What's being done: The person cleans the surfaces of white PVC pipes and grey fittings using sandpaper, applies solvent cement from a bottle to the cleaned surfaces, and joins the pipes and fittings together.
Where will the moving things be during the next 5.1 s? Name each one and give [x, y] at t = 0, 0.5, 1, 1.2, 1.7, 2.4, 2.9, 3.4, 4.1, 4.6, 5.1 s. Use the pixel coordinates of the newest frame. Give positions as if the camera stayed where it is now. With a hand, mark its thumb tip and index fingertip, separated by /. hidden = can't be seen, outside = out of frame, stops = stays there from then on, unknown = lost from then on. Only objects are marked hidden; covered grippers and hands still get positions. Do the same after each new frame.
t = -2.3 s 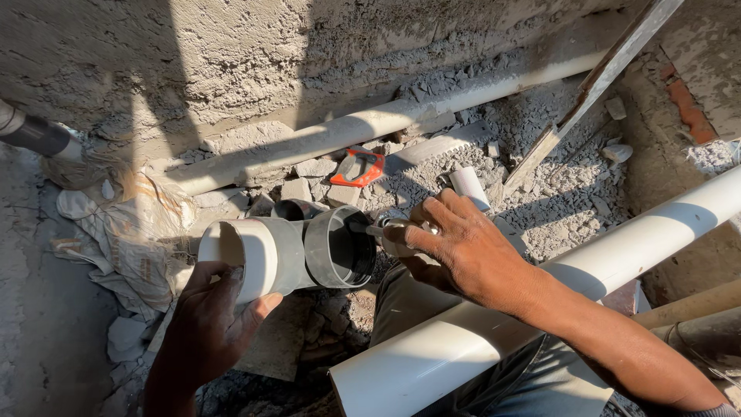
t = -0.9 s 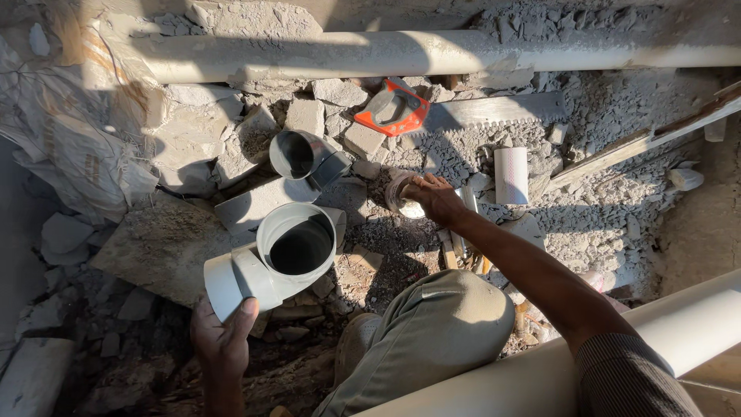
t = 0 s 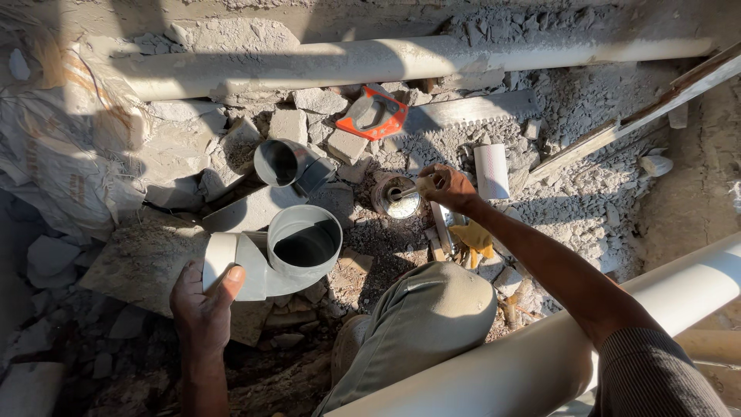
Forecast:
grey PVC elbow with white pipe stub: [276, 257] [275, 261] [308, 257] [320, 263] [305, 281] [289, 275] [287, 271] [308, 219] [278, 187] [242, 192] [261, 184]
white cement cap with applicator brush: [424, 186] [438, 187] [473, 192] [458, 238] [438, 273] [449, 299] [459, 299] [489, 241] [562, 284] [606, 313] [640, 248]
left hand: [237, 274]/[227, 259] [214, 253]/[220, 261] [281, 182]/[253, 168] [303, 177]/[278, 199] [307, 173]/[260, 197] [306, 166]/[277, 195] [303, 170]/[271, 189] [287, 221]/[250, 184] [314, 347]/[237, 357] [285, 346]/[214, 349] [284, 338]/[215, 343]
right hand: [424, 196]/[424, 179] [447, 183]/[438, 176] [499, 202]/[482, 170] [482, 264]/[473, 215] [466, 307]/[441, 272] [473, 325]/[452, 302] [478, 332]/[460, 317] [500, 285]/[490, 260] [550, 321]/[594, 259] [588, 351]/[628, 275] [579, 306]/[660, 259]

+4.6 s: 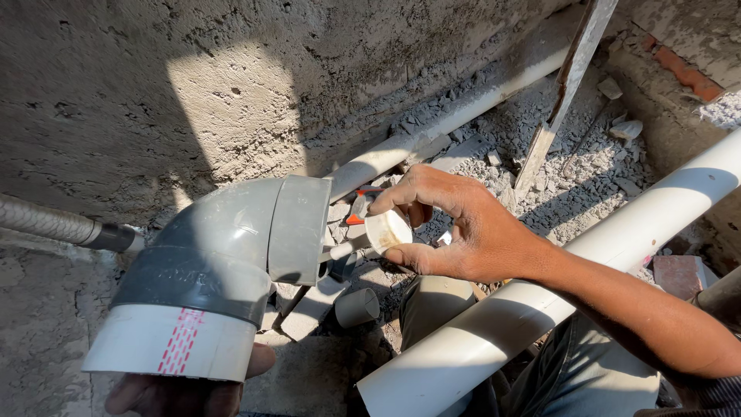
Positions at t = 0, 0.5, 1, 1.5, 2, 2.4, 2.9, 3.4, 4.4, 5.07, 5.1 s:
grey PVC elbow with white pipe stub: [218, 255] [228, 251] [253, 256] [290, 286] [295, 326] [292, 368] [311, 343] [333, 327] [325, 324] [293, 284] [292, 281]
white cement cap with applicator brush: [383, 234] [385, 197] [376, 258] [383, 248] [443, 227] [425, 261] [430, 272] [446, 202] [380, 269] [393, 257] [396, 260]
left hand: [262, 331]/[226, 339] [264, 330]/[228, 338] [236, 309]/[207, 315] [221, 264]/[230, 272] [234, 324]/[247, 320] [231, 371]/[248, 364] [247, 335]/[257, 345] [281, 286]/[299, 288] [287, 265]/[306, 271] [258, 236]/[251, 254] [256, 237]/[252, 251]
right hand: [392, 258]/[377, 211] [400, 242]/[380, 197] [395, 289]/[369, 240] [400, 277]/[380, 239] [440, 241]/[439, 227] [435, 274]/[418, 261] [433, 279]/[421, 267] [457, 200]/[446, 195] [409, 297]/[367, 259] [425, 281]/[395, 259] [425, 281]/[393, 258]

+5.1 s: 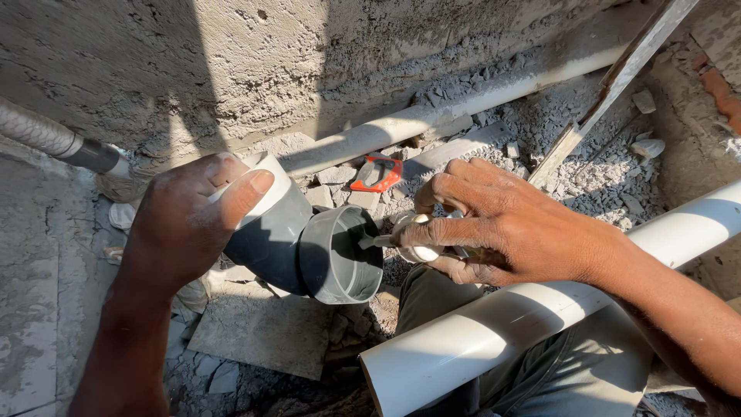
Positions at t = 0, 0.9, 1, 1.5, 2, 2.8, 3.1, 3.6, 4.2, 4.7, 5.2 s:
grey PVC elbow with white pipe stub: [292, 239] [283, 192] [290, 201] [294, 254] [293, 257] [301, 266] [300, 258] [303, 254] [291, 194] [246, 210] [255, 198]
white cement cap with applicator brush: [411, 237] [427, 250] [428, 243] [416, 245] [368, 261] [381, 255] [411, 256] [408, 241] [405, 259] [430, 240] [443, 196]
left hand: [260, 183]/[251, 198] [246, 218]/[221, 210] [230, 194]/[218, 186] [237, 176]/[246, 192] [259, 173]/[279, 196] [272, 179]/[283, 210] [269, 177]/[271, 209] [277, 171]/[267, 202] [228, 227]/[218, 207] [275, 305]/[243, 286] [264, 295]/[234, 283]
right hand: [438, 266]/[409, 235] [444, 288]/[423, 231] [437, 284]/[432, 223] [441, 288]/[414, 231] [389, 298]/[361, 266] [414, 277]/[365, 270] [441, 296]/[414, 248] [428, 279]/[414, 238] [423, 292]/[411, 236] [440, 277]/[440, 212] [471, 231]/[437, 203]

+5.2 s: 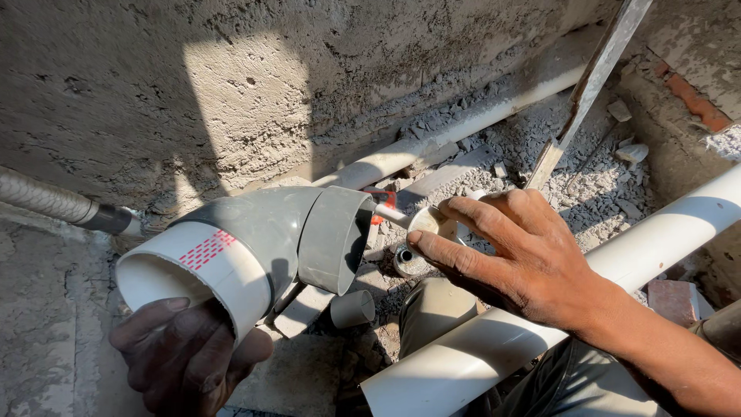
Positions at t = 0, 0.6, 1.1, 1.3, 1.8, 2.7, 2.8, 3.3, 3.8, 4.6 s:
grey PVC elbow with white pipe stub: [255, 246] [275, 282] [303, 360] [301, 356] [294, 350] stops
white cement cap with applicator brush: [426, 227] [489, 235] [554, 239] [519, 232] [448, 237] [413, 258] [416, 260] [419, 257] [404, 244] [405, 247]
long white PVC pipe: [579, 281] [579, 281] [579, 281] [579, 281] [579, 281] [579, 281] [579, 281] [579, 281] [579, 281] [493, 253]
left hand: [267, 336]/[238, 327] [234, 315]/[229, 312] [264, 375]/[275, 377] [268, 369]/[275, 372] [290, 371]/[276, 373] [405, 269]/[382, 240] [414, 269]/[390, 234] [420, 265]/[412, 256] [405, 255]/[408, 238] [406, 254]/[408, 238]
right hand: [457, 257]/[420, 235] [514, 251]/[506, 234] [585, 254]/[570, 247] [529, 235]/[526, 222] [444, 243]/[447, 232] [421, 263]/[409, 244] [421, 266]/[411, 247] [424, 266]/[427, 254] [457, 291]/[445, 251] [476, 334]/[435, 310]

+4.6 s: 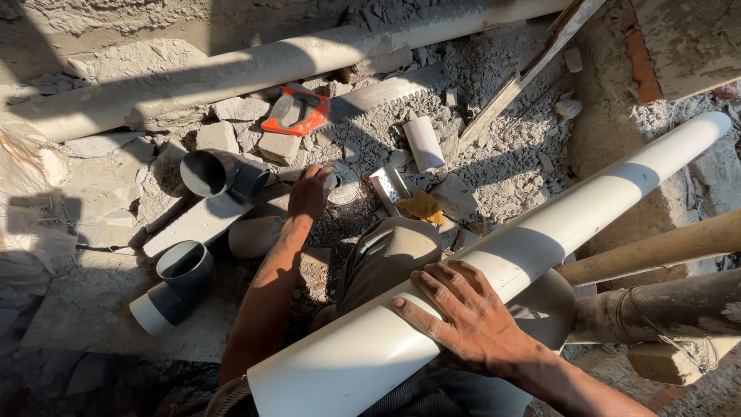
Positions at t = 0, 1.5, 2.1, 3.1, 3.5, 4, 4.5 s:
white cement cap with applicator brush: [328, 180] [252, 397] [283, 362] [285, 357] [288, 355] [304, 382] [307, 388]
long white PVC pipe: [509, 257] [493, 236] [494, 237] [492, 242] [486, 241] [488, 248] [487, 253]
left hand: [328, 188]/[333, 168] outside/[214, 390] [303, 386]/[270, 338] [297, 378]/[282, 311] [302, 382]/[287, 318] [318, 401]/[303, 341] [324, 414]/[307, 349]
right hand: [434, 320]/[398, 299] [423, 292]/[400, 235] [422, 293]/[398, 235] [424, 305]/[402, 241] [411, 301]/[397, 236] [429, 309]/[398, 243] [433, 315]/[407, 248]

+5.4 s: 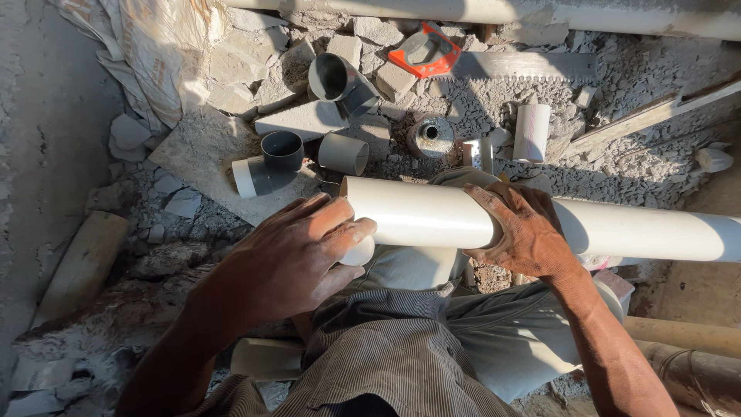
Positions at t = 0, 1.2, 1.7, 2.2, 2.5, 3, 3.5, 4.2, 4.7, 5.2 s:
white cement cap with applicator brush: [357, 247] [375, 135] [440, 122] [443, 111] [437, 113] [439, 111] [420, 96] [369, 92] [335, 204] [347, 200]
long white PVC pipe: [550, 226] [561, 244] [619, 234] [628, 224] [627, 223] [621, 223] [617, 219] [581, 221] [556, 212] [553, 221]
left hand: [358, 274]/[361, 219] [383, 171]/[390, 114] [432, 121]/[447, 110] [440, 119]/[450, 118] [432, 119]/[449, 120] [435, 114]/[451, 110] [417, 104]/[423, 83] [356, 100]/[363, 81] [325, 228]/[341, 174] [343, 227]/[359, 173]
right hand: [474, 263]/[475, 189] [475, 283]/[478, 218] [480, 274]/[479, 219] [486, 268]/[481, 209] [489, 265]/[479, 211] [490, 261]/[481, 208] [491, 254]/[489, 206] [484, 258]/[490, 196] [498, 252]/[490, 178] [483, 262]/[478, 191]

